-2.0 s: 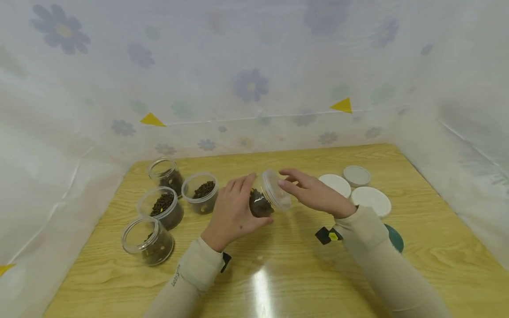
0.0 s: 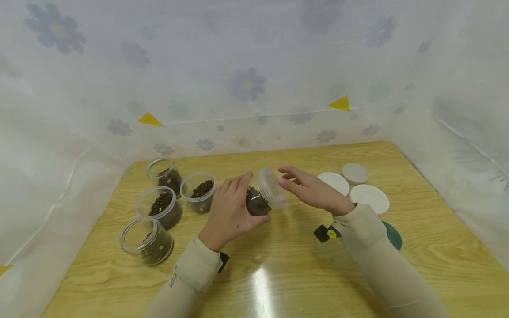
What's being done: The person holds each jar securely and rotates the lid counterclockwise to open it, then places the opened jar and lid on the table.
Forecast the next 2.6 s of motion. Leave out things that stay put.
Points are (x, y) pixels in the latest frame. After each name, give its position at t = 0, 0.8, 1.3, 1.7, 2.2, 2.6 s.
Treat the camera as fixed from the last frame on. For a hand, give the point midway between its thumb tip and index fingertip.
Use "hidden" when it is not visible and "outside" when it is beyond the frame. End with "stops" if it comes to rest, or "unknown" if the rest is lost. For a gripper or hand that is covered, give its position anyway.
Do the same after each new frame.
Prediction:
right hand: (280, 174) (279, 181) (276, 186) (276, 186) (277, 176) (279, 176)

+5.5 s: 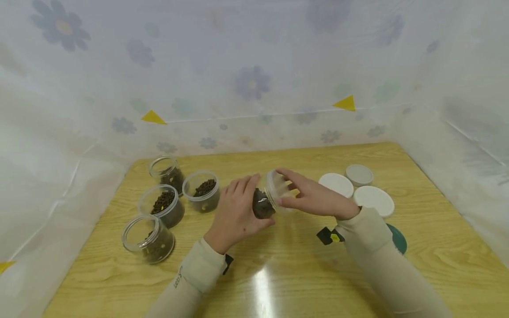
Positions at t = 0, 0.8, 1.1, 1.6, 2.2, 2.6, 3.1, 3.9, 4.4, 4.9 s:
clear plastic jar of coffee beans: (264, 201) (264, 200) (264, 200) (262, 201) (262, 200) (262, 201) (264, 203) (262, 207) (244, 224) (213, 227)
translucent plastic lid: (279, 191) (279, 190) (278, 191) (277, 192) (276, 191) (277, 191) (280, 194) (279, 192) (284, 196) (285, 200)
left hand: (269, 199) (270, 197) (270, 198) (268, 199) (267, 198) (267, 198) (270, 201) (264, 204) (244, 220) (207, 224)
right hand: (278, 183) (282, 178) (283, 179) (275, 182) (276, 185) (276, 177) (276, 179) (276, 187) (282, 191) (283, 195)

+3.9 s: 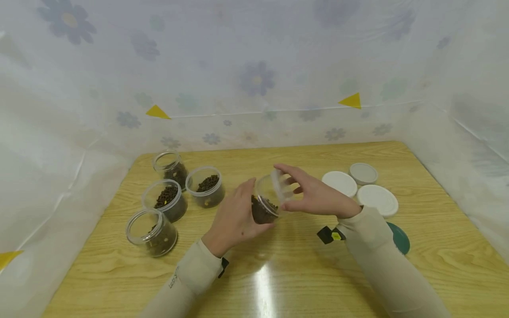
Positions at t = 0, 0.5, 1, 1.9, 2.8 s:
clear plastic jar of coffee beans: (265, 203) (246, 220) (216, 223) (205, 218) (188, 211)
translucent plastic lid: (282, 189) (287, 193) (288, 197) (304, 201) (324, 222)
left hand: (267, 201) (246, 216) (210, 219) (221, 202) (240, 213)
right hand: (279, 184) (285, 189) (286, 193) (299, 195) (325, 220)

